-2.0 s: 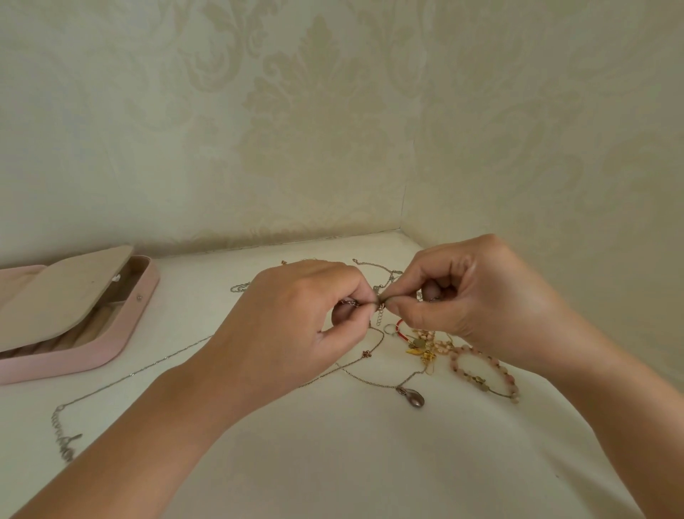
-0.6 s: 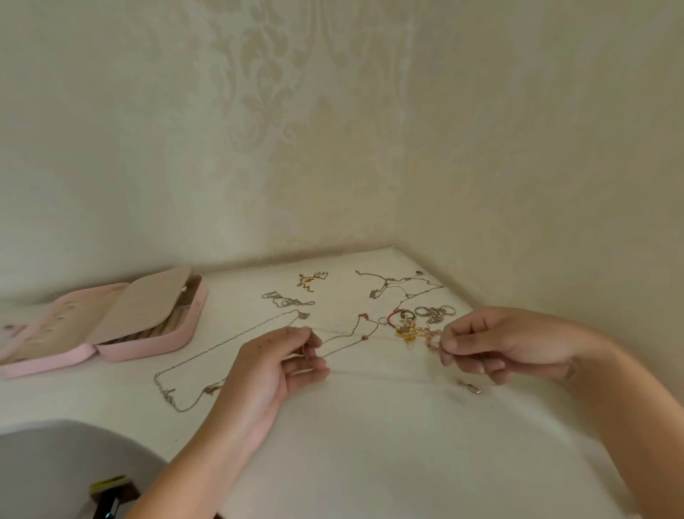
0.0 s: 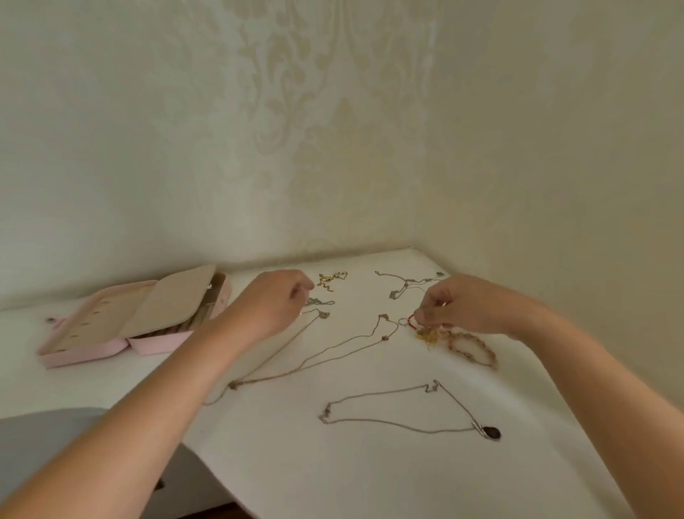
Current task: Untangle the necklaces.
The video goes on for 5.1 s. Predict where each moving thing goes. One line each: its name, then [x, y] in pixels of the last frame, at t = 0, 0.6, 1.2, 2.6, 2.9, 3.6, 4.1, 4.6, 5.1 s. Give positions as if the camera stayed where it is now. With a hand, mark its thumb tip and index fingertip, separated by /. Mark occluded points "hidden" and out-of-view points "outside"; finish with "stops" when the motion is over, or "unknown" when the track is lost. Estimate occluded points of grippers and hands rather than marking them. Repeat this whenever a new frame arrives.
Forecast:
gold necklace with small beads: [330, 280] [330, 280] [326, 281] [356, 251] [357, 252] [346, 230] [328, 240] [304, 235] [336, 277]
left hand: [306, 283]/[314, 285] [345, 304]/[339, 276] [314, 272]/[302, 281] [329, 245]/[334, 255] [348, 253]/[346, 265] [304, 223]/[289, 237] [249, 240]/[250, 236] [204, 214]/[207, 212] [285, 233]/[282, 231]
right hand: [413, 316]/[425, 327] [455, 288]/[423, 274] [397, 259]/[383, 261] [373, 225]/[380, 226] [358, 221]/[361, 227] [375, 232]/[369, 236] [398, 244]/[392, 252] [420, 252]/[418, 257] [416, 246]/[414, 244]

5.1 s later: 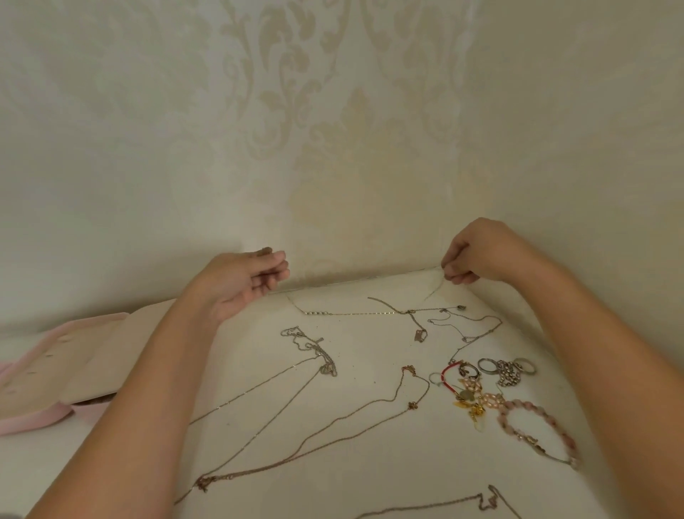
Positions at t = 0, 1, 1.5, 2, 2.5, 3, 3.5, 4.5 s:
left hand: [284, 258]/[280, 256] [360, 284]/[358, 279] [356, 267]/[366, 272] [356, 257]/[366, 264] [354, 255]/[364, 267] [362, 275]/[369, 278] [360, 269]/[371, 270] [353, 264]/[362, 264]
right hand: [450, 273]/[446, 271] [383, 262]/[377, 262] [363, 259]/[351, 253] [362, 252]/[355, 249] [362, 247]/[356, 252] [399, 270]/[369, 262] [375, 257]/[369, 249] [368, 259]/[368, 265]

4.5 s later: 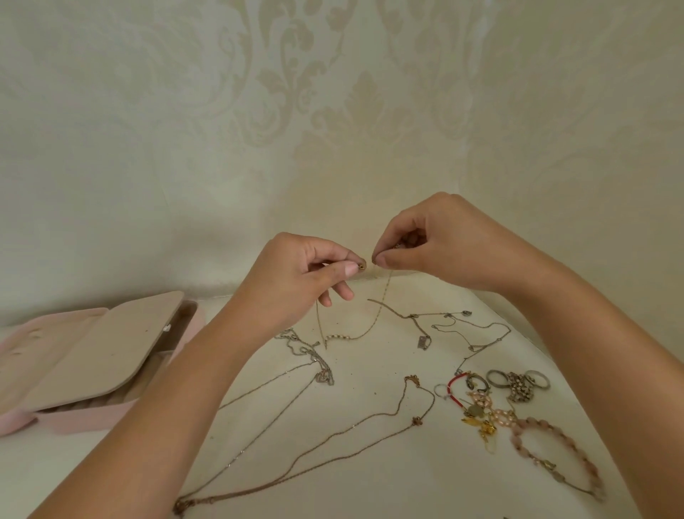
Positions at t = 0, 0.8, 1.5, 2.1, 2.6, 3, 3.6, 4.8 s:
left hand: [355, 264]/[365, 264] [364, 266]/[373, 272] [360, 255]/[372, 260] [353, 251]/[369, 251] [353, 251]/[366, 253] [357, 251]/[368, 254] [361, 247]/[374, 252] [362, 242]/[372, 243]
right hand: [372, 259]/[372, 265] [373, 266]/[372, 273] [371, 257]/[371, 262] [371, 251]/[369, 252] [373, 251]/[372, 254] [371, 251]/[373, 256] [372, 246]/[372, 251] [371, 242]/[373, 246]

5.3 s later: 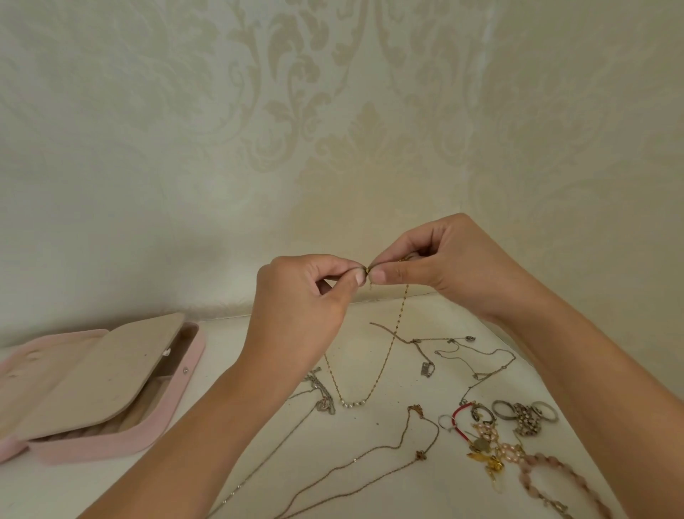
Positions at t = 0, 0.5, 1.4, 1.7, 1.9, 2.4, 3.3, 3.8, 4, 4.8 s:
gold necklace with small beads: [362, 357] [356, 358] [353, 356] [355, 355] [362, 354] [362, 358] [350, 349] [348, 345] [349, 354] [382, 352]
left hand: [362, 270]/[372, 271] [351, 268]/[361, 272] [357, 269]/[363, 269] [362, 270]/[369, 261] [363, 266]/[370, 259] [352, 267]/[367, 265] [348, 257]/[355, 245] [346, 260]/[355, 254] [350, 261]/[358, 267] [350, 272]/[351, 294]
right hand: [363, 276]/[362, 267] [360, 274]/[365, 276] [361, 265]/[360, 268] [364, 265]/[365, 265] [368, 263]/[365, 263] [362, 266]/[362, 266] [363, 257]/[363, 258] [368, 261]/[367, 261] [364, 270]/[366, 273] [405, 281]/[401, 289]

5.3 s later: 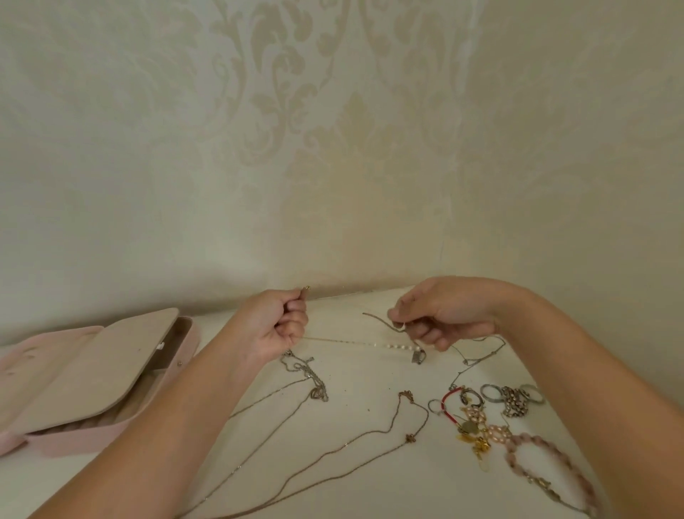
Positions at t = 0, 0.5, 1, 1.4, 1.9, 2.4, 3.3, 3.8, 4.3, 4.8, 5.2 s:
gold necklace with small beads: [358, 337] [348, 348] stops
thin silver necklace with rectangular pendant: hidden [410, 334] [425, 340] [416, 318] [422, 276] [410, 253] [397, 274] [382, 299] [374, 327] [319, 304] [281, 373]
left hand: [301, 294]/[305, 295] [325, 298]/[328, 282] [413, 371]/[431, 348] [416, 353]/[401, 348] [375, 286]/[378, 304] [354, 293]/[354, 298] [304, 266]/[305, 273] [268, 255]/[260, 274] [209, 251]/[208, 260] [138, 257]/[113, 255] [52, 313]/[25, 308]
right hand: [387, 321]/[401, 330] [413, 328]/[416, 326] [428, 300]/[429, 304] [416, 291]/[407, 290] [450, 259]/[441, 261] [480, 212]/[479, 226] [489, 260]/[491, 272] [501, 289]/[502, 297] [501, 260]/[494, 271] [490, 331]/[485, 347] [558, 409]/[570, 433]

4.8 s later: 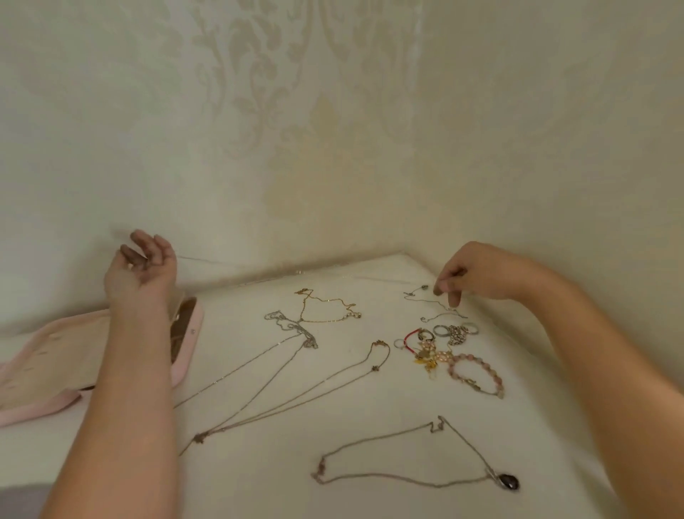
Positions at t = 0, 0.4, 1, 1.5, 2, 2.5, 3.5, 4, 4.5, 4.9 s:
thin silver necklace with rectangular pendant: [305, 274] [284, 320] [294, 442] [311, 456] [329, 426] [341, 423] [339, 419] [340, 415] stops
left hand: [144, 246]/[125, 245] [85, 296]/[62, 293] [202, 261]/[221, 276] [339, 350]/[351, 342] [357, 338]/[356, 349] [356, 314]/[377, 317] [372, 307]/[377, 313] [374, 306]/[377, 320] [366, 310]/[375, 314] [378, 329]/[391, 329]
right hand: [437, 286]/[434, 297] [479, 333]/[486, 347] [480, 301]/[477, 305] [367, 400]/[338, 361] [367, 361]/[359, 357] [370, 355]/[355, 332] [378, 310]/[377, 305] [382, 307]/[379, 317] [386, 307]/[379, 303] [384, 315]/[374, 309]

